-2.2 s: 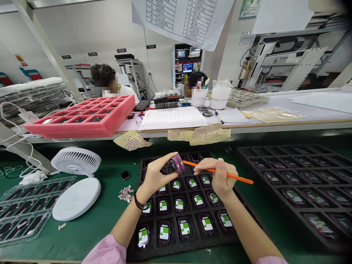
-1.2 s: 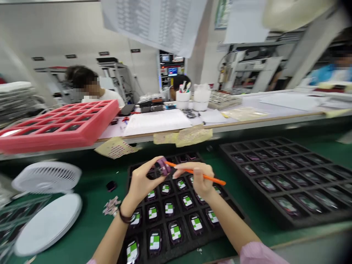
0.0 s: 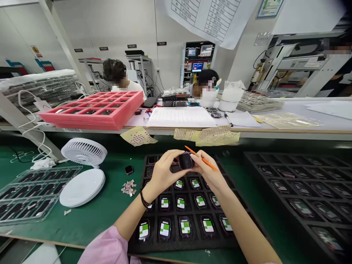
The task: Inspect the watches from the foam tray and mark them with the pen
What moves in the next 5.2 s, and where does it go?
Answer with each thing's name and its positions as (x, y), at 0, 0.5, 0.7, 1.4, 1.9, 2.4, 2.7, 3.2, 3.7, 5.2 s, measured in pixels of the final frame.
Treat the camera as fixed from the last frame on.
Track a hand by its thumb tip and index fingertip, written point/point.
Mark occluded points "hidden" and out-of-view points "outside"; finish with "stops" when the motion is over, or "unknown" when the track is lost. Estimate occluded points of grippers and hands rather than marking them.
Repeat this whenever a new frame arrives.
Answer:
orange pen: (202, 159) (193, 163) (197, 159) (165, 181) (186, 161) (203, 155) stops
purple smartwatch body: (185, 161) (176, 168) (177, 171) stops
purple smartwatch body: (190, 160) (190, 167) (189, 169) stops
purple smartwatch body: hidden hidden hidden (149, 186) (162, 160) (177, 156) stops
purple smartwatch body: (165, 184) (165, 184) (165, 184) (161, 186) (174, 164) (189, 157) stops
left hand: (188, 168)/(185, 153) (180, 173)/(177, 164) (173, 172)/(169, 168) (148, 192)/(149, 183) (166, 165)/(164, 155) (176, 151)/(180, 150) (180, 155)/(180, 150) (180, 153)/(180, 150) (178, 152)/(181, 150) (180, 154)/(180, 149)
right hand: (192, 156)/(202, 163) (189, 165)/(194, 165) (188, 165)/(192, 165) (161, 182)/(160, 183) (174, 163)/(173, 160) (191, 153)/(188, 153) (191, 156)/(189, 151) (189, 156)/(188, 152) (192, 154)/(189, 152) (190, 157)/(189, 151)

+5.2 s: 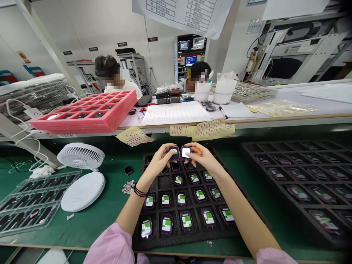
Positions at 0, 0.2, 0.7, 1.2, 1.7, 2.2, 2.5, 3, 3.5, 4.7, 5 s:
purple smartwatch body: (186, 153) (185, 153) (188, 155) (187, 154) (188, 155) (185, 153) (188, 153) (187, 153) (191, 154) (193, 154) (190, 152)

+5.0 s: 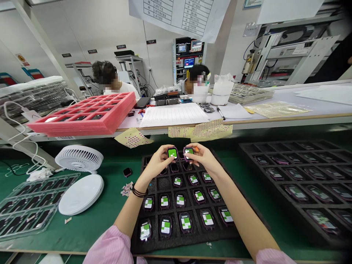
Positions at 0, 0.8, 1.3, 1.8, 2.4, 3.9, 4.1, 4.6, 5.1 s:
orange pen: (196, 150) (197, 148) (193, 152) (189, 156) (190, 157) (221, 165) (224, 164) (221, 165) (221, 165)
purple smartwatch body: (172, 153) (171, 153) (179, 159) stops
purple smartwatch body: (189, 153) (189, 153) (185, 157) stops
left hand: (175, 157)/(174, 147) (175, 157)/(172, 148) (182, 165)/(183, 152) (180, 168)/(186, 153) (181, 169)/(188, 154) (181, 167)/(181, 151) stops
right hand: (185, 154)/(186, 148) (189, 148)/(187, 147) (183, 151)/(180, 150) (183, 166)/(177, 154) (183, 169)/(178, 156) (214, 160)/(197, 162) (219, 158)/(201, 162) (216, 159)/(199, 164) (215, 160)/(198, 165)

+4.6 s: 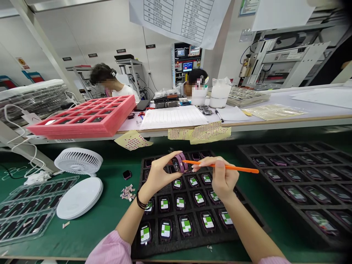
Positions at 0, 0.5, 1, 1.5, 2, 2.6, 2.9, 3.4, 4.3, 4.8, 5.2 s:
orange pen: (221, 166) (220, 167) (216, 157) (193, 156) (195, 156) (197, 155) (198, 155) (201, 153) (209, 150) (218, 156) (207, 167)
purple smartwatch body: (178, 163) (179, 163) (178, 162) (179, 161) (179, 160) (174, 155) (169, 152) (171, 153) (173, 154) (199, 166) (199, 167)
purple smartwatch body: (183, 161) (183, 162) (182, 159) (185, 159) (185, 158) (185, 156) (186, 156) (190, 158) (197, 151) (211, 164) (212, 165)
left hand: (180, 170)/(182, 152) (179, 170)/(182, 153) (179, 167)/(181, 152) (185, 168)/(183, 152) (185, 168)/(182, 153) (179, 163)/(174, 147) (174, 160)/(168, 144) (176, 161)/(171, 145) (178, 162)/(174, 147) (204, 171)/(199, 162) (180, 181)/(180, 176)
right hand: (215, 161)/(199, 166) (214, 162)/(198, 166) (207, 154)/(200, 159) (182, 161)/(194, 160) (182, 160)/(194, 162) (186, 155)/(196, 160) (188, 155)/(197, 159) (190, 151)/(199, 158) (196, 151)/(208, 156) (210, 161)/(217, 162) (199, 170)/(203, 173)

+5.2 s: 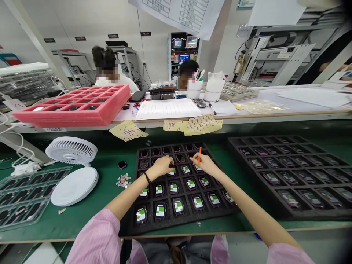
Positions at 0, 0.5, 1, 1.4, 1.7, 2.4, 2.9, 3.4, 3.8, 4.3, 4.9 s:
orange pen: (199, 156) (188, 163) (188, 156) (188, 149) (189, 142) (190, 143) stops
purple smartwatch body: (171, 172) (170, 171) (165, 139) (168, 142) (167, 141) (167, 141) (167, 142) (166, 138) (166, 138) (166, 139) (168, 142)
purple smartwatch body: (186, 169) (183, 170) (181, 142) (180, 143) (178, 142) (179, 142) (179, 143) (179, 139) (178, 139) (180, 140) (182, 142)
left hand: (173, 169)/(174, 165) (170, 177)/(172, 168) (170, 142)/(167, 133) (171, 143)/(170, 137) (169, 140)/(169, 137) (168, 139)/(169, 137) (167, 139)/(169, 136) (168, 141)/(166, 134) (171, 143)/(167, 135) (169, 141)/(168, 135) (171, 141)/(170, 140)
right hand: (192, 158)/(195, 161) (182, 166)/(182, 167) (183, 141)/(181, 138) (180, 142)/(178, 141) (180, 144)/(177, 140) (179, 143)/(177, 140) (181, 141)/(178, 139) (180, 143)/(178, 136) (180, 143)/(178, 136) (181, 141)/(179, 137) (181, 140)/(179, 139)

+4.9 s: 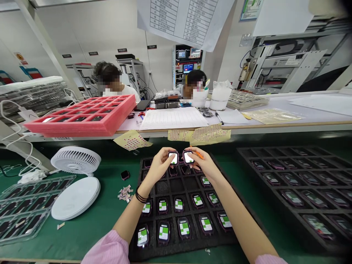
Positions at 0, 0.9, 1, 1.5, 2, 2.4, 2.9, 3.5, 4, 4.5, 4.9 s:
left hand: (177, 154)/(175, 152) (178, 159)/(177, 150) (179, 161)/(177, 150) (174, 153)/(174, 150) (172, 152)/(175, 152) (176, 158)/(174, 147) (173, 151)/(173, 153) (178, 159)/(174, 150) (174, 152)/(172, 155) (178, 159)/(174, 149) (178, 162)/(174, 147)

